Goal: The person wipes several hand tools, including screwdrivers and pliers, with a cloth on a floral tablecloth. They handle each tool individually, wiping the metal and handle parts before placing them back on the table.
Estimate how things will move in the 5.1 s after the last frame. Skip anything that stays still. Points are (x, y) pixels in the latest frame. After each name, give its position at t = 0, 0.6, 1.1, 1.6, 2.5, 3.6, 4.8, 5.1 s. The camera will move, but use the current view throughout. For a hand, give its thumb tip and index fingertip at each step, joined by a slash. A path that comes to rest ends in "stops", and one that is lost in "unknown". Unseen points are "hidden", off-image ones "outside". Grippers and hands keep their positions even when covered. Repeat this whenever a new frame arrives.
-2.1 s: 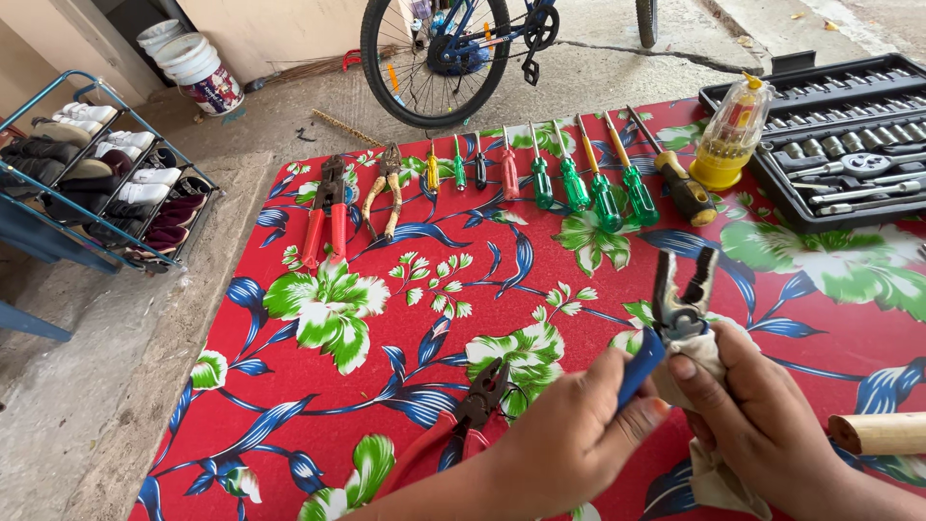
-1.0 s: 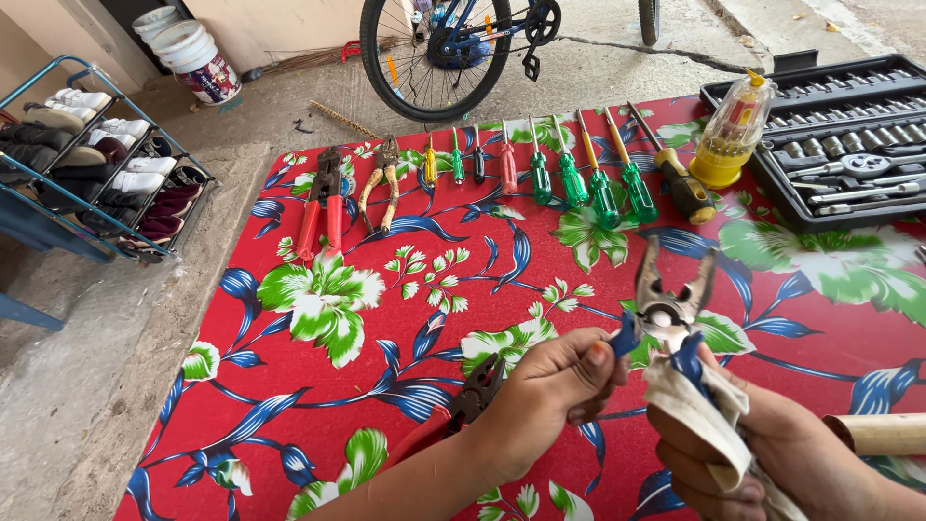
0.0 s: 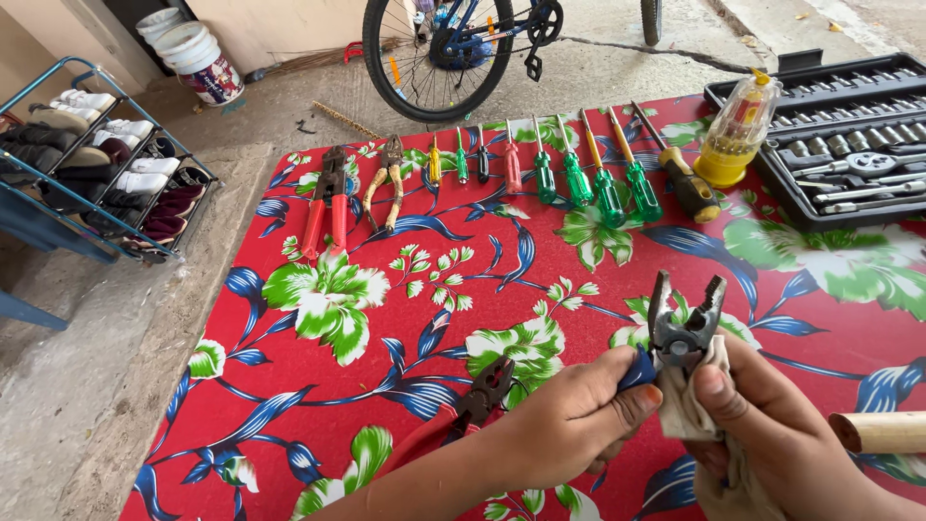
blue-handled pliers: (677, 352) (685, 371) (672, 362) (636, 330) (628, 333) (684, 373) (699, 412) (698, 416)
off-white wiping cloth: (702, 408) (736, 433) (713, 417) (722, 357) (662, 348) (739, 364) (728, 392) (735, 396)
left hand: (654, 395)/(644, 407) (649, 404)/(632, 433) (656, 409)/(651, 419) (617, 350)/(617, 381) (630, 369)/(631, 388) (640, 377)/(633, 419) (650, 397)/(644, 449) (650, 399)/(625, 433)
right hand: (709, 373)/(673, 346) (739, 362)/(721, 448) (706, 362)/(692, 390) (712, 325)/(710, 309) (676, 381)/(651, 334) (760, 301)/(718, 309) (721, 343)/(684, 323) (725, 319)/(670, 307)

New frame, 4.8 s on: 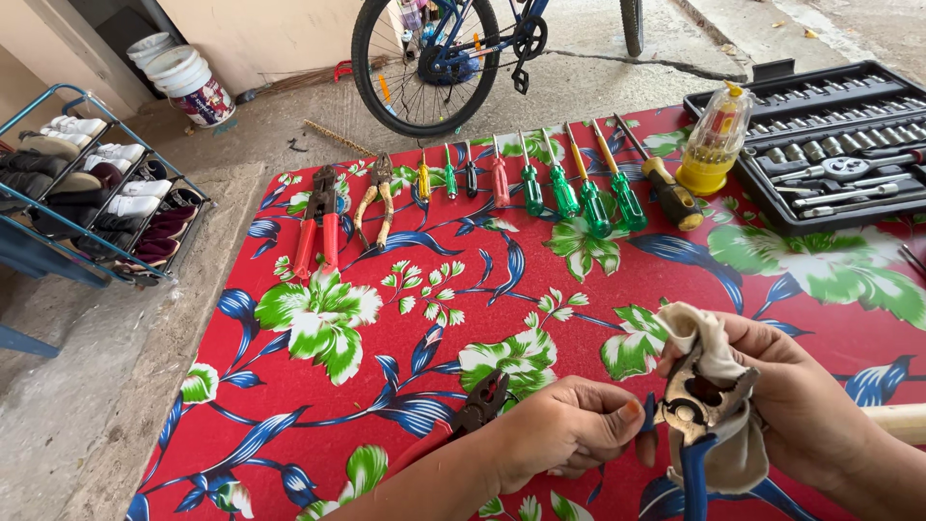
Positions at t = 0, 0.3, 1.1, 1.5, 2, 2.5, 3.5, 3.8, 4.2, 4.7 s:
blue-handled pliers: (690, 420) (690, 423) (693, 443) (653, 367) (676, 400) (454, 219) (278, 254) (276, 256) (275, 218) (280, 204)
off-white wiping cloth: (719, 398) (726, 402) (744, 381) (691, 365) (723, 363) (714, 372) (706, 375) (705, 369) (700, 360) (719, 370)
left hand: (641, 407)/(637, 459) (641, 408)/(618, 443) (646, 422)/(643, 471) (616, 373)/(617, 413) (635, 389)/(636, 438) (440, 222)/(465, 236) (287, 275)/(255, 264) (270, 289)/(257, 275) (280, 256)/(273, 245) (285, 234)/(276, 224)
right hand: (710, 350)/(673, 330) (712, 325)/(659, 314) (764, 288)/(749, 310) (718, 322)/(666, 306) (743, 301)/(690, 322) (735, 299)/(686, 321) (719, 300)/(672, 325) (713, 297)/(675, 316) (707, 303)/(670, 328) (718, 326)/(683, 357)

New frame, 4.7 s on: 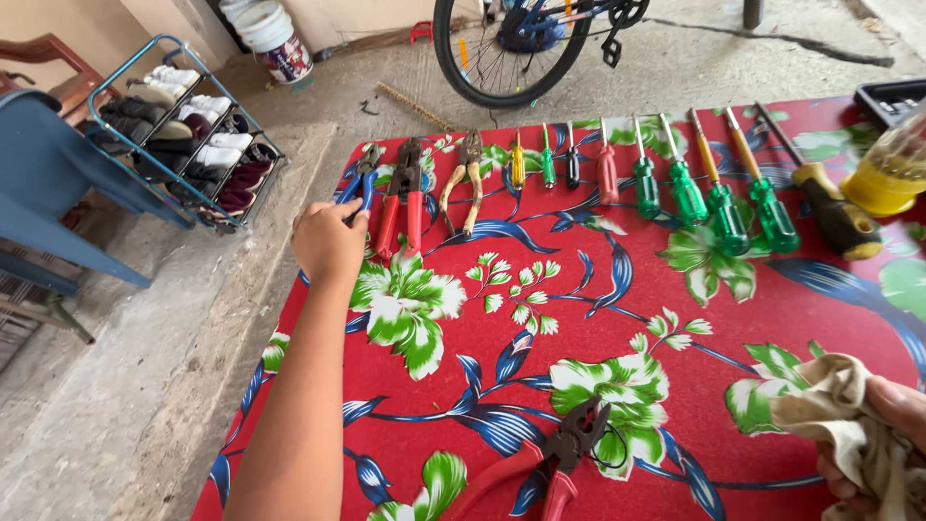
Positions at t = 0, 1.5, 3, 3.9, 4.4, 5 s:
red-handled combination pliers: (556, 457) (610, 427) (709, 431) (441, 246) (448, 232) (592, 275)
off-white wiping cloth: (846, 427) (795, 472) outside (663, 467) (288, 512) (719, 519)
left hand: (364, 212)/(356, 200) (576, 437)/(573, 393) (682, 439)/(688, 418) (396, 270)/(418, 254) (440, 252)/(436, 229) (577, 301)/(568, 288)
right hand: (855, 376)/(797, 402) (806, 467)/(786, 426) outside (596, 433)/(555, 368) outside (620, 467)/(619, 362)

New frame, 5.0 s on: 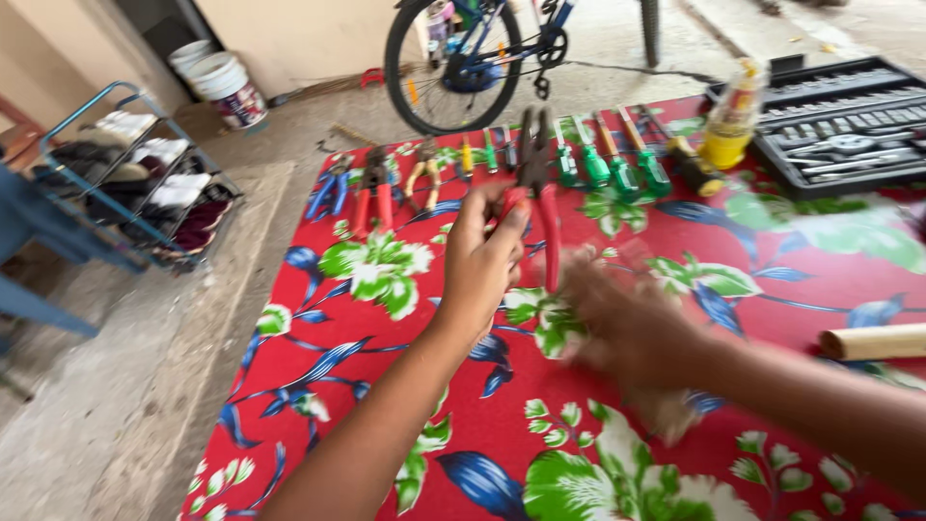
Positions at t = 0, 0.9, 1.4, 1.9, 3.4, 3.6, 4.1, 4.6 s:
red-handled combination pliers: (532, 191) (582, 256) (586, 260) (593, 264) (600, 281) (593, 287) (612, 311) (630, 303)
off-white wiping cloth: (644, 376) outside (838, 233) (724, 414) (702, 241) (627, 265) (648, 304) (671, 273)
left hand: (523, 203)/(517, 201) (564, 260)/(568, 261) (566, 264)/(574, 266) (570, 269)/(578, 270) (608, 282)/(595, 289) (607, 291)/(591, 287) (601, 301)/(605, 293) (566, 330)/(618, 306)
right hand: (571, 356)/(563, 278) (891, 420)/(883, 343) (839, 267)/(822, 249) (766, 460)/(688, 409) (729, 257)/(716, 210) (637, 255)/(623, 216) (654, 283)/(648, 270) (705, 253)/(683, 251)

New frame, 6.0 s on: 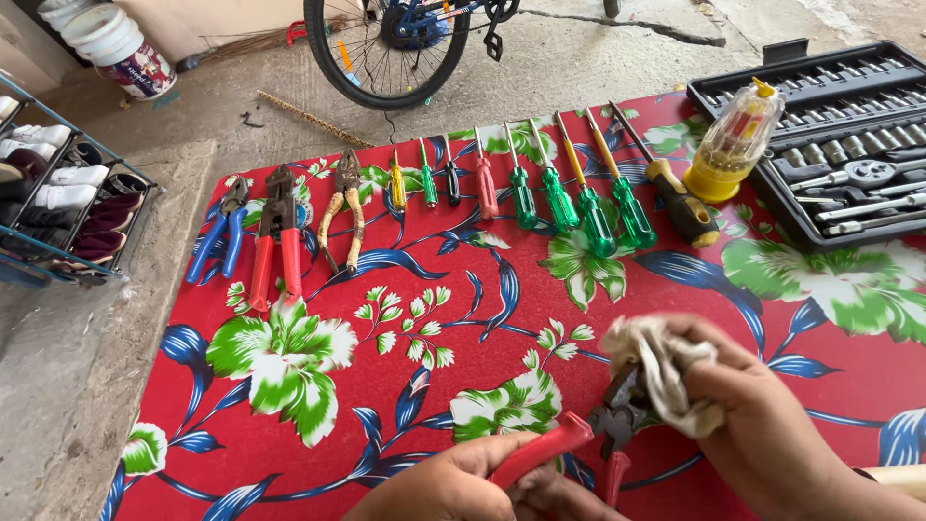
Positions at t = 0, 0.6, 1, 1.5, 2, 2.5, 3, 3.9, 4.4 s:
red-handled combination pliers: (598, 437) (600, 441) (613, 460) (604, 474) (537, 425) (565, 408) (568, 421) (430, 401) (123, 418)
off-white wiping cloth: (667, 369) (654, 379) (679, 349) (670, 384) (706, 349) (670, 362) (631, 412) (621, 478) (618, 475)
left hand: (491, 520)/(578, 447) outside/(582, 446) outside/(594, 475) outside/(559, 500) outside/(554, 439) (553, 517)/(548, 445) (566, 507)/(550, 433) (453, 394)/(422, 378) (202, 353)/(141, 368)
right hand: (684, 372)/(649, 328) (668, 378)/(637, 357) (700, 343)/(658, 351) (677, 377)/(640, 366) (722, 347)/(702, 309) (690, 372)/(668, 326) (649, 433)/(618, 378) (632, 504)/(618, 470) (633, 498)/(609, 461)

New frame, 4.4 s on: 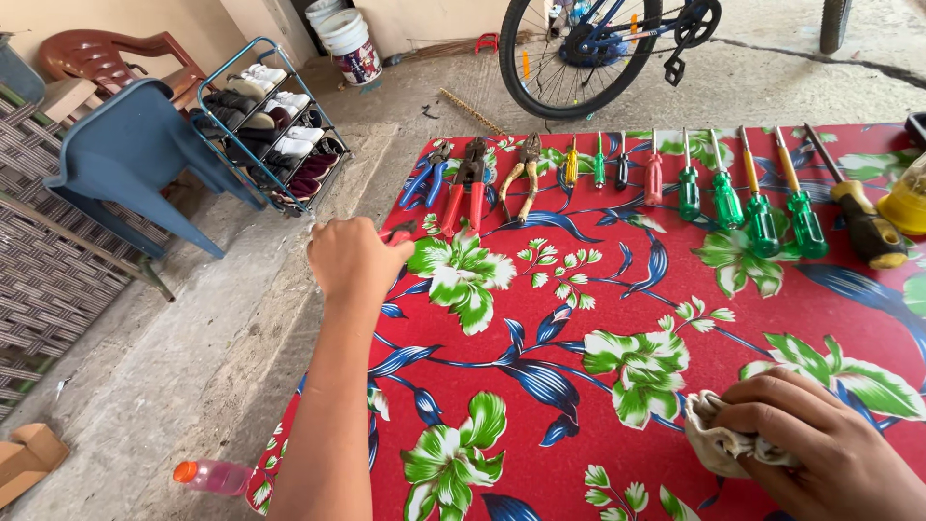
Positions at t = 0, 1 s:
red-handled combination pliers: (388, 246) (399, 264)
off-white wiping cloth: (726, 433) (708, 426)
left hand: (409, 242)/(370, 241) (710, 430)/(709, 343)
right hand: (735, 459)/(721, 416) (707, 461)/(691, 396)

